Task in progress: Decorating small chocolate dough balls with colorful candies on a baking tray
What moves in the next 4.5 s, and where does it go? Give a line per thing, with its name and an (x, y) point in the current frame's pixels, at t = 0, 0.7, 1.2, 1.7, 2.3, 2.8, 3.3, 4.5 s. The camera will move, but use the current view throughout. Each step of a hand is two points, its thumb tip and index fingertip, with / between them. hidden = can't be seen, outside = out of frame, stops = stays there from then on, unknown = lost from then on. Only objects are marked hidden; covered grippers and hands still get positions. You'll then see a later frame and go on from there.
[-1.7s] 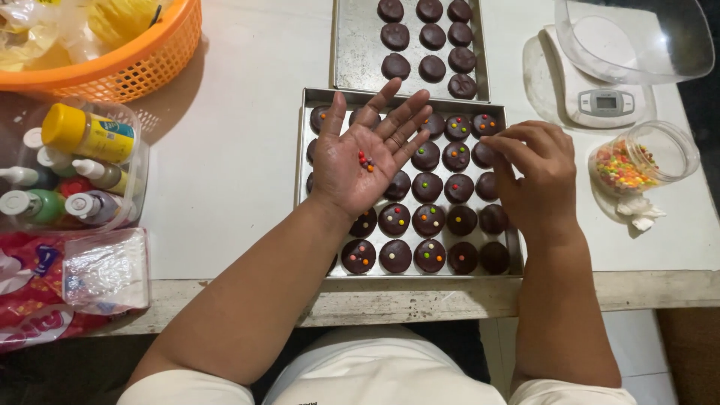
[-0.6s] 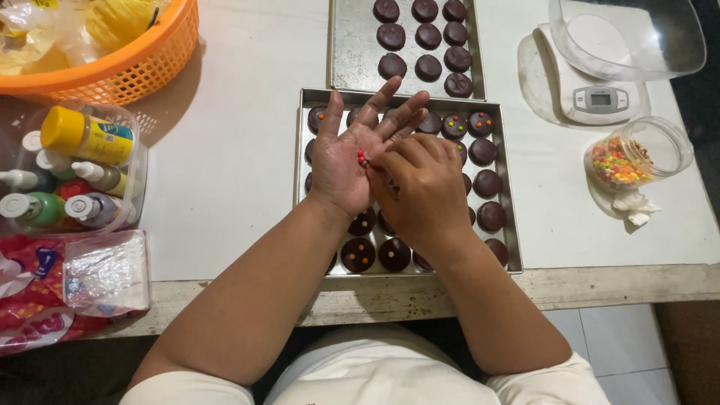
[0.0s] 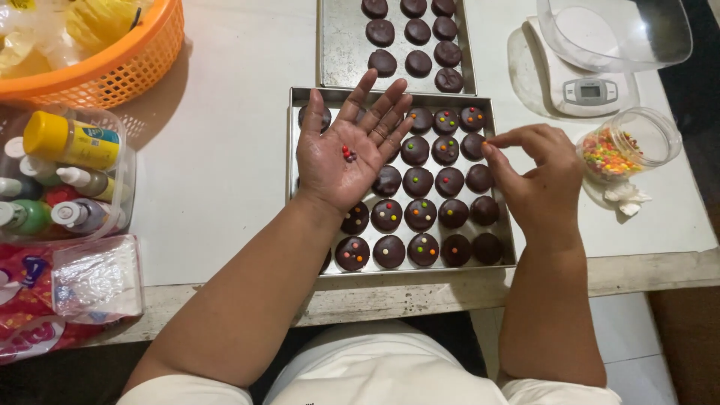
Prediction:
left hand: (316, 88)/(373, 74) (317, 88)/(372, 74) (316, 89)/(372, 75) (317, 88)/(373, 75) (326, 88)/(389, 76) (330, 91)/(398, 84) (325, 89)/(389, 78) (318, 88)/(375, 75)
right hand: (485, 147)/(491, 146) (459, 171)/(465, 176) (464, 167)/(464, 180) (475, 177)/(459, 178) (423, 167)/(418, 159) (368, 155)/(365, 150) (390, 151)/(392, 152) (464, 183)/(461, 184)

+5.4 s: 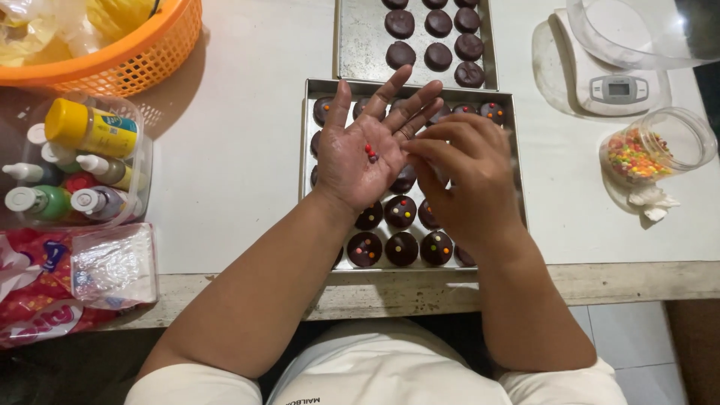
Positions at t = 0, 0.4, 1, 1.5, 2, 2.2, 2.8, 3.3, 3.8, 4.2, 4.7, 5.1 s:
left hand: (344, 83)/(408, 71) (344, 82)/(415, 73) (332, 80)/(395, 66) (330, 81)/(392, 67) (330, 80)/(391, 66) (331, 80)/(392, 66) (348, 82)/(414, 75) (356, 84)/(428, 85) (354, 84)/(426, 83) (349, 83)/(418, 80) stops
right hand: (411, 153)/(410, 149) (382, 157)/(383, 157) (464, 136)/(468, 128) (479, 203)/(480, 201) (479, 207)/(479, 206) (486, 211)/(480, 205) (433, 157)/(426, 151) (381, 148)/(377, 149) (402, 148)/(407, 143) (488, 212)/(485, 207) (483, 222)/(481, 218) (489, 224)/(483, 217)

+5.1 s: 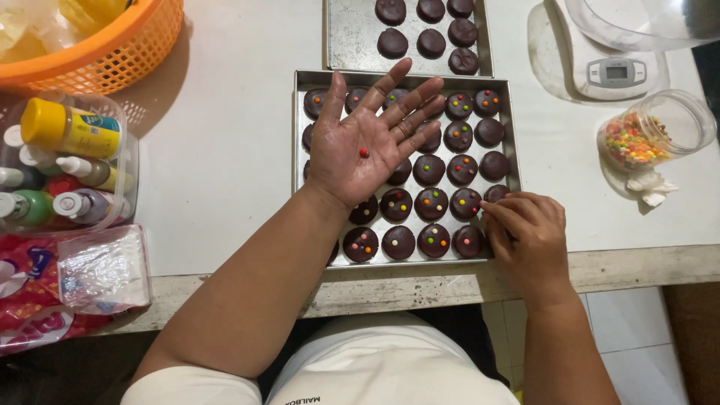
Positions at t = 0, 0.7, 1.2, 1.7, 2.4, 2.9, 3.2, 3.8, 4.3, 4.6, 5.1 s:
left hand: (338, 72)/(408, 65) (338, 71)/(411, 65) (335, 71)/(413, 65) (334, 71)/(407, 63) (334, 74)/(401, 61) (335, 72)/(402, 60) (335, 73)/(403, 59) (338, 72)/(411, 63) (338, 73)/(416, 68) (345, 75)/(422, 72) (326, 76)/(389, 62)
right hand: (487, 215)/(481, 208) (488, 188)/(488, 186) (378, 161)/(383, 156) (383, 147)/(384, 147) (477, 233)/(477, 230) (487, 235)/(483, 227) (477, 232)/(479, 230) (474, 190)/(475, 186) (367, 154)/(368, 151) (368, 152)/(371, 150) (472, 225)/(472, 221)

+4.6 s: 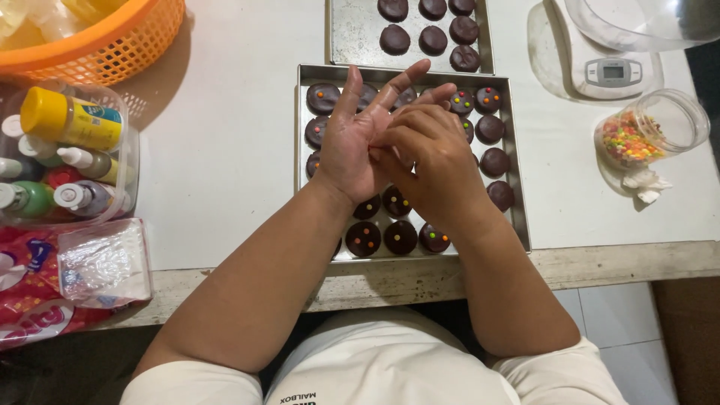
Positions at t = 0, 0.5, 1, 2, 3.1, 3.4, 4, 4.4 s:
clear plastic jar of colorful candies: (652, 129) (652, 129) (652, 129) (652, 129) (640, 138) (641, 135) (624, 120) (619, 124)
left hand: (352, 68)/(428, 66) (333, 68)/(395, 56) (334, 67)/(395, 54) (331, 66)/(392, 52) (310, 65)/(369, 49) (314, 64)/(372, 50) (318, 64)/(376, 50) (331, 67)/(387, 59)
right hand: (373, 145)/(377, 144) (474, 220)/(474, 215) (485, 241)/(487, 237) (571, 186)/(576, 172) (632, 131)/(638, 128) (628, 131)/(632, 127) (618, 117)/(620, 114) (636, 99)/(640, 96)

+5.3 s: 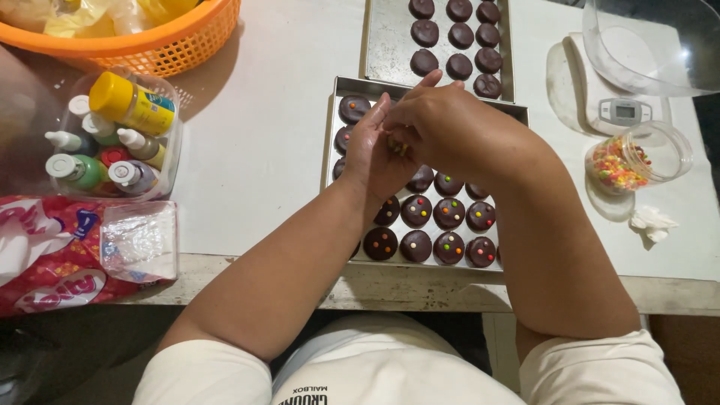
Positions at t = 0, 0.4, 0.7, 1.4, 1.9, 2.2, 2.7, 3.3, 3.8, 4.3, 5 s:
left hand: (390, 90)/(435, 80) (398, 92)/(422, 97) (396, 92)/(413, 112) (397, 97)/(430, 115) (395, 88)/(451, 85) (388, 88)/(439, 81) (394, 89)/(442, 80) (395, 89)/(443, 81) (394, 89)/(442, 81) (395, 87)/(445, 81) (397, 85)/(455, 82)
right hand: (414, 134)/(404, 148) (429, 124)/(422, 133) (422, 118)/(414, 121) (414, 124)/(410, 121) (455, 141)/(458, 135) (439, 228)/(442, 228) (428, 232)/(438, 241) (431, 233)/(437, 236) (429, 232)/(438, 239) (437, 214)/(437, 209) (428, 142)/(427, 145)

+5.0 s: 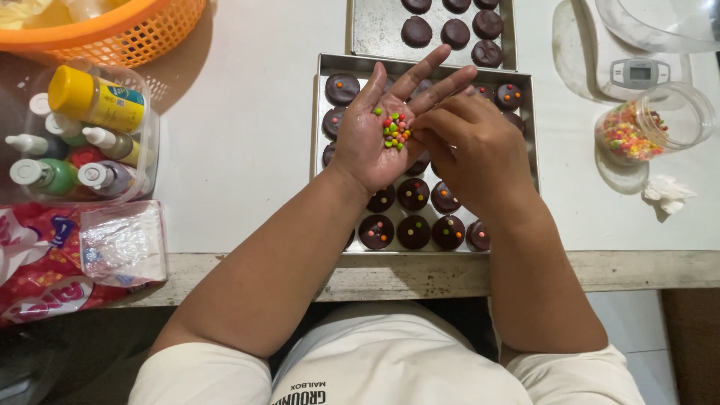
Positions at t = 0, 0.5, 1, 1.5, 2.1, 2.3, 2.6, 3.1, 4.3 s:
metal baking tray of candy-decorated chocolate balls: (426, 159) (426, 159) (426, 159) (426, 159) (426, 159) (426, 159) (426, 159) (430, 173) (476, 201)
handful of green, yellow, orange and pink candies: (395, 130) (391, 127) (388, 125) (388, 124) (379, 120) (344, 93) (293, 76) (276, 91) (300, 102)
left hand: (381, 59)/(447, 52) (373, 59)/(433, 47) (373, 60)/(431, 45) (372, 59)/(429, 46) (358, 51)/(416, 34) (313, 24)/outside (253, 11)/outside (238, 33)/(281, 2) (266, 44)/(313, 20)
right hand: (419, 121)/(418, 125) (434, 223)/(432, 222) (429, 231)/(430, 233) (428, 229)/(435, 231) (548, 190)/(547, 172) (538, 207)/(540, 184) (536, 213)/(535, 186) (544, 224)/(540, 190) (598, 186)/(575, 156)

